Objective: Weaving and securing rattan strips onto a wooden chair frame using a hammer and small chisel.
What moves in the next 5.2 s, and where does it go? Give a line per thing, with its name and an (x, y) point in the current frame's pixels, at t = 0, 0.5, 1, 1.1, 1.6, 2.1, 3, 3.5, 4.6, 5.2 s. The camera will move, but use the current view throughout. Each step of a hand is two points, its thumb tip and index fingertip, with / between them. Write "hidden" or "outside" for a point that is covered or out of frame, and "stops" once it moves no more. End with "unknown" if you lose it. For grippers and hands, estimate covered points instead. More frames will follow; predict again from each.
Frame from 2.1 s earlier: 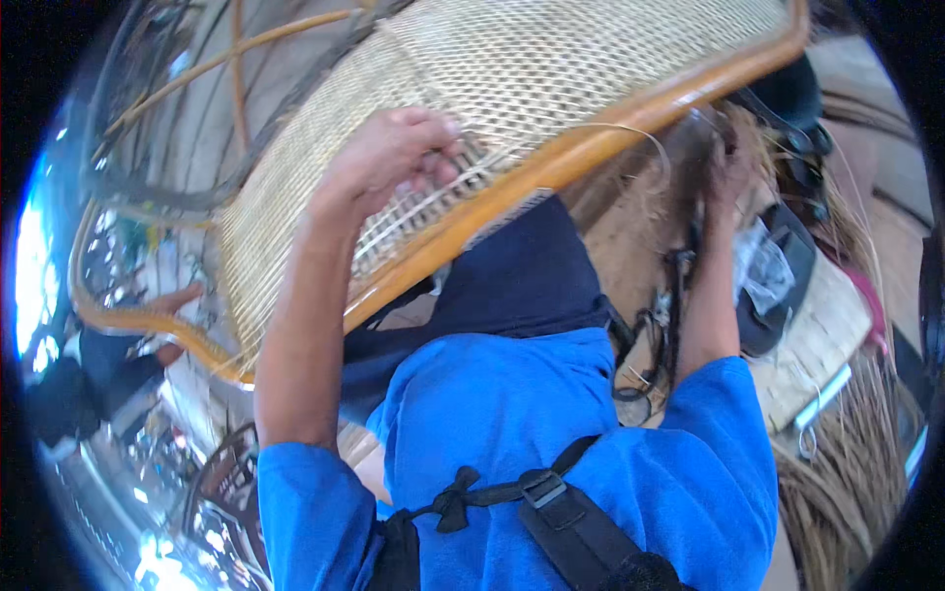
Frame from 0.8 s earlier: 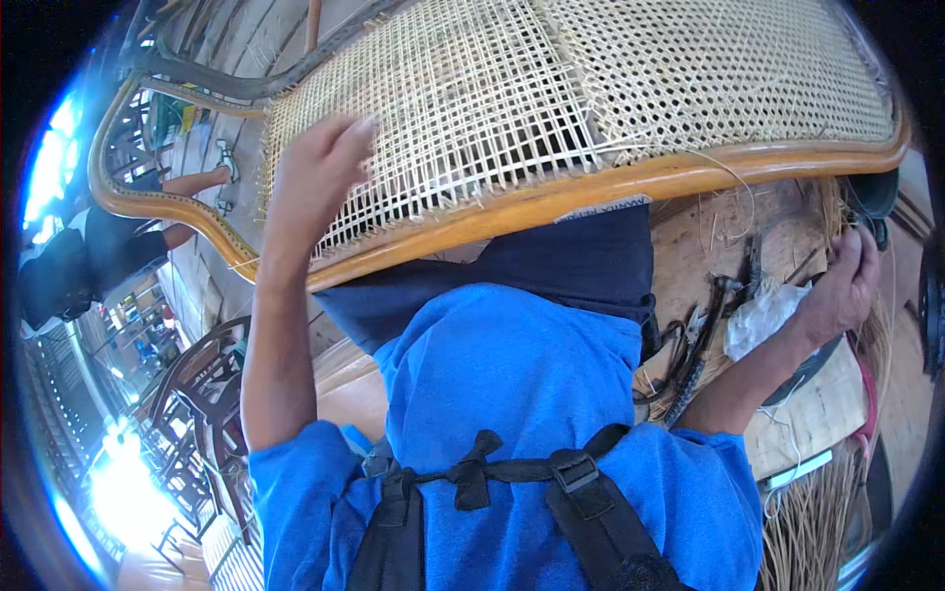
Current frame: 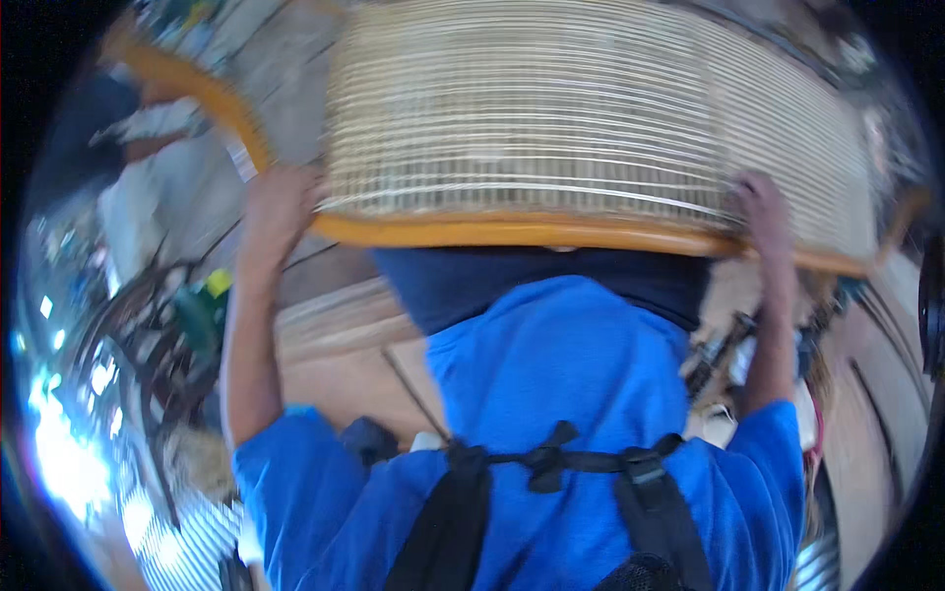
thin metal awl: hidden hidden hidden hidden hidden (717, 347) (831, 297) (776, 184) (787, 181) (763, 151)
long loose rattan strip: (509, 189) (529, 192) (534, 190) (535, 191) (543, 189) (600, 201) stops
left hand: (321, 187)/(317, 181) (320, 186)/(300, 193) (301, 179)/(295, 170) (298, 183)/(294, 169) (292, 181)/(290, 169) (297, 160)/(290, 146) (698, 221)/(699, 187) (710, 237)/(702, 193) (704, 240)/(697, 195) (694, 248)/(691, 194)
right hand: (737, 186)/(736, 174) (723, 186)/(723, 178) (726, 190)/(725, 179) (726, 187)/(726, 179) (718, 179)/(728, 178) (714, 336)/(715, 335) (842, 292)/(848, 280) (840, 191)/(829, 190) (823, 137)/(793, 135) (756, 157)/(752, 146)

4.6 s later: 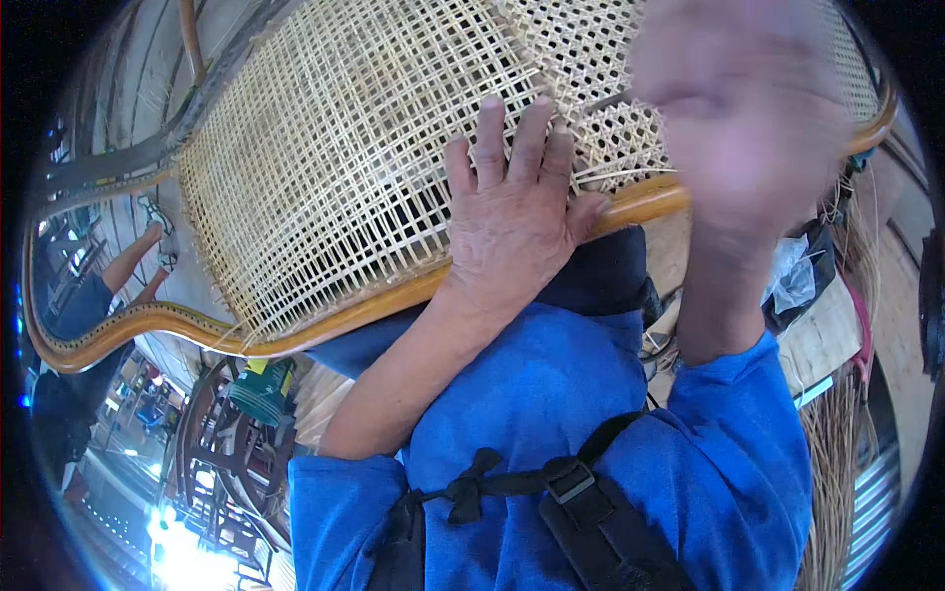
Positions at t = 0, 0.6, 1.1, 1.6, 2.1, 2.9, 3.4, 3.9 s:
thin metal awl: (638, 93) (582, 47) (547, 24) (708, 252) hidden hidden hidden hidden
left hand: (597, 200)/(560, 143) (592, 211)/(555, 144) (578, 194)/(550, 138) (585, 180)/(551, 124) (580, 175)/(552, 122) (591, 172)/(550, 124) (583, 167)/(544, 116) (511, 130)/(488, 115)
right hand: outside (573, 67)/(566, 46) (512, 9)/(501, 26) (704, 250)/(693, 251) (708, 274)/(708, 266) (750, 195)/(742, 176) (660, 290)/(668, 289) (712, 318)/(714, 312)

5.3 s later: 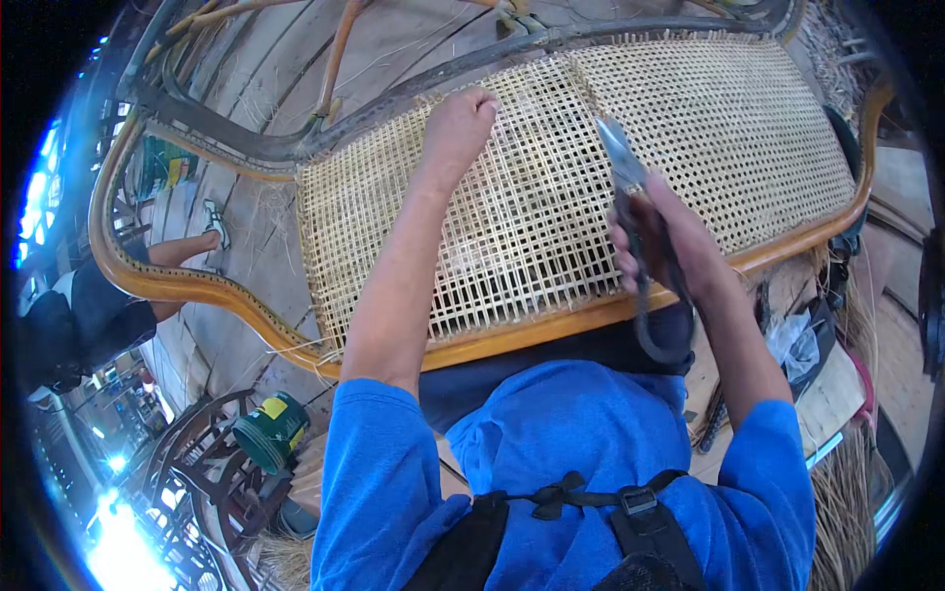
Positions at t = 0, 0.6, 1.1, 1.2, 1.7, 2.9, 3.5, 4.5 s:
metal snips with black loop handles: (644, 229) (553, 128) (545, 118) (543, 120) (558, 64) (709, 328) (711, 340) (705, 356)
left hand: (498, 103)/(494, 100) (502, 58)/(508, 53) (524, 60)/(526, 57) (523, 61)/(525, 57) outside (643, 222)/(637, 216) (637, 227)/(635, 223) (587, 269)/(582, 254)
right hand: (650, 172)/(620, 220) (536, 81)/(529, 115) (526, 71)/(521, 98) (524, 73)/(518, 98) outside/(524, 28) (706, 310)/(686, 312) (703, 331)/(693, 336) (705, 331)/(710, 324)

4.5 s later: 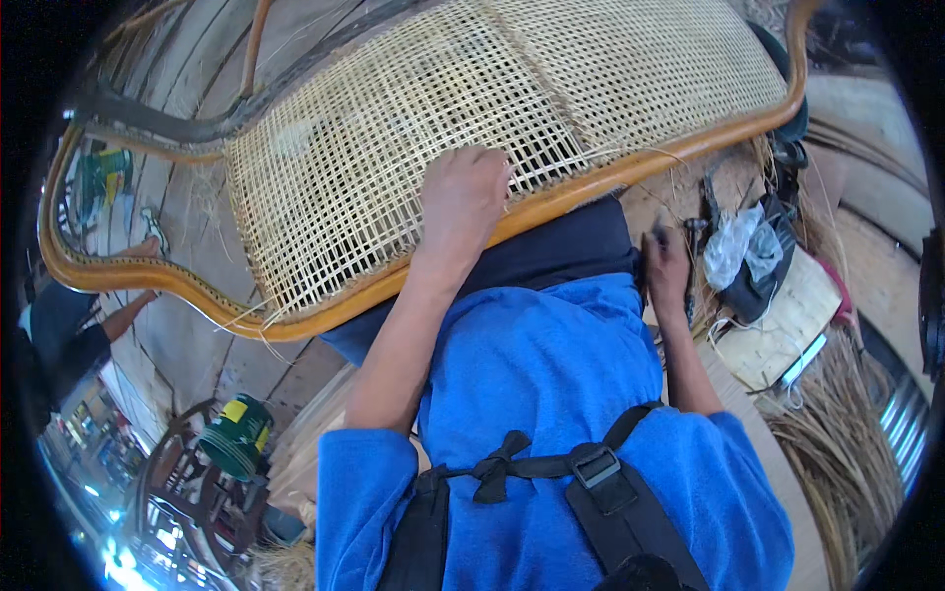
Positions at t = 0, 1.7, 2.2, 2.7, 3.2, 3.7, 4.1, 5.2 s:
metal snips with black loop handles: (656, 259) (642, 240) hidden hidden hidden hidden hidden hidden
small knife with black handle: hidden (639, 174) (624, 159) (591, 156) (578, 183) (573, 172) (584, 162) (549, 155)
left hand: (507, 173)/(500, 160) (587, 200)/(550, 166) (596, 176)/(559, 169) (595, 196)/(557, 167) (517, 174)/(514, 163) (512, 173)/(509, 166) (512, 171)/(509, 166) (521, 210)/(483, 185)
right hand: (651, 237)/(656, 231) (623, 163)/(633, 168) (615, 154)/(599, 143) (583, 163)/(591, 167) (566, 180)/(589, 193) (569, 170)/(589, 181) (577, 161)/(601, 166) (542, 159)/(560, 156)

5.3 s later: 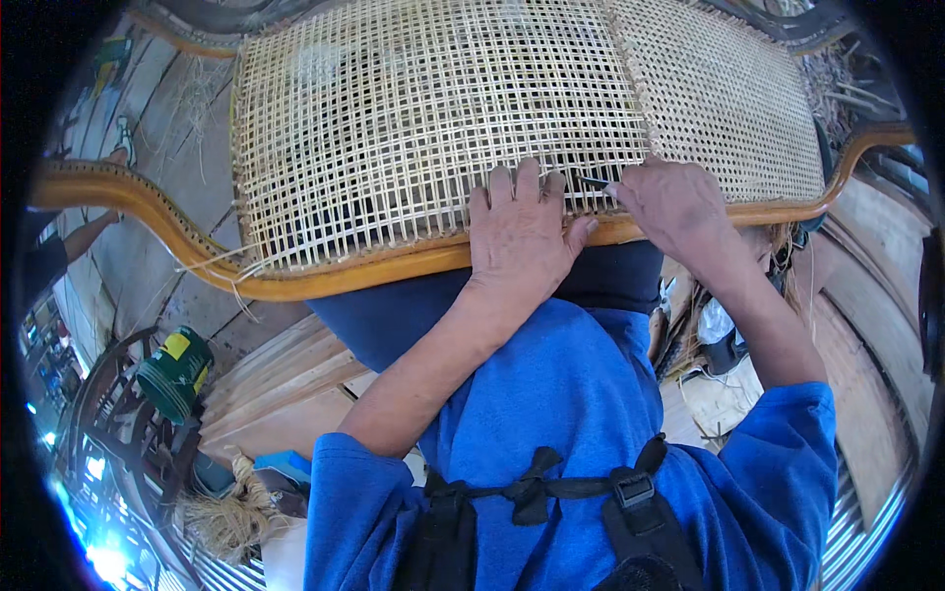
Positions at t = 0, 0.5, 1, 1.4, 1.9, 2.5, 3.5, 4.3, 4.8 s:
small knife with black handle: (632, 191) (614, 237) (604, 229) (609, 226) (632, 232) (656, 239) (642, 182) (618, 176) (572, 170)
long loose rattan strip: (450, 210) (450, 210) (450, 210) (450, 210) (450, 210) (450, 210) (429, 220) (425, 208) (419, 210)
left hand: (579, 221)/(553, 181) (540, 178)/(538, 175) (542, 182)/(541, 174) (548, 187)/(547, 179) (557, 182)/(557, 174) (407, 175)/(403, 165) (256, 250)/(248, 247) (245, 233)/(239, 244) (246, 230)/(240, 245)
right hand: (619, 191)/(642, 197) (589, 200)/(599, 231) (585, 198)/(592, 228) (592, 192)/(599, 224) (612, 196)/(619, 228) (636, 219)/(650, 248) (626, 184)/(616, 170) (586, 178)/(584, 177) (537, 186)/(531, 183)

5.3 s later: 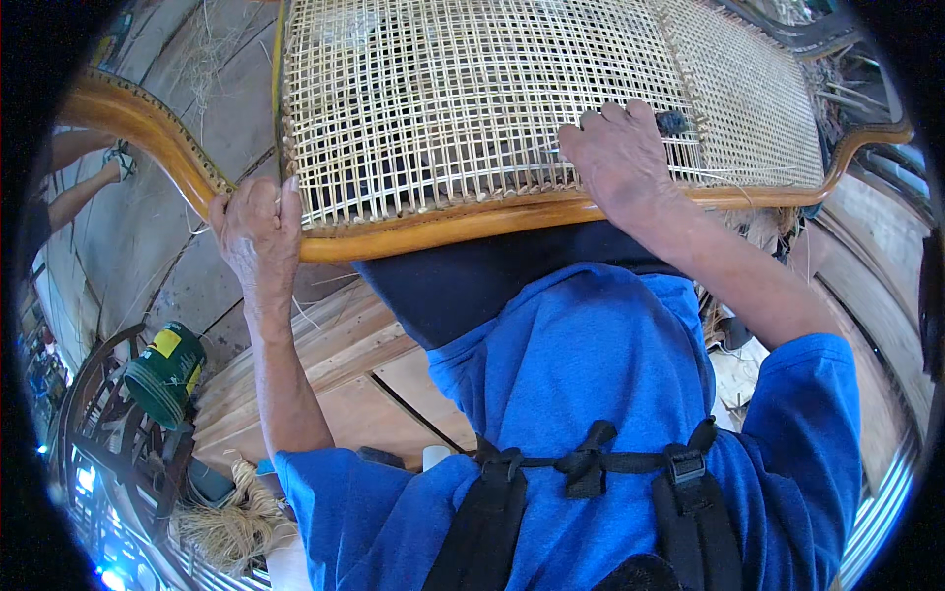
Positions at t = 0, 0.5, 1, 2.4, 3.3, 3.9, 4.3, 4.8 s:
small knife with black handle: (617, 136) (664, 147) (653, 137) (653, 177) (666, 193) (681, 231) (671, 210) (648, 192)
long loose rattan strip: (487, 173) (494, 171) (507, 171) (597, 126) stops
left hand: (289, 181)/(277, 200) (283, 185)/(273, 206) (283, 188)/(273, 202) (587, 149)/(587, 135) (632, 233)/(622, 183) (668, 228)/(652, 214) (646, 181)/(645, 198) (635, 177)/(634, 197)
right hand: (586, 147)/(580, 146) (626, 147)/(626, 144) (624, 145)/(619, 142) (647, 172)/(650, 179) (658, 184)/(667, 202) (666, 237)/(645, 196) (674, 232)/(661, 196) (652, 189)/(627, 178)

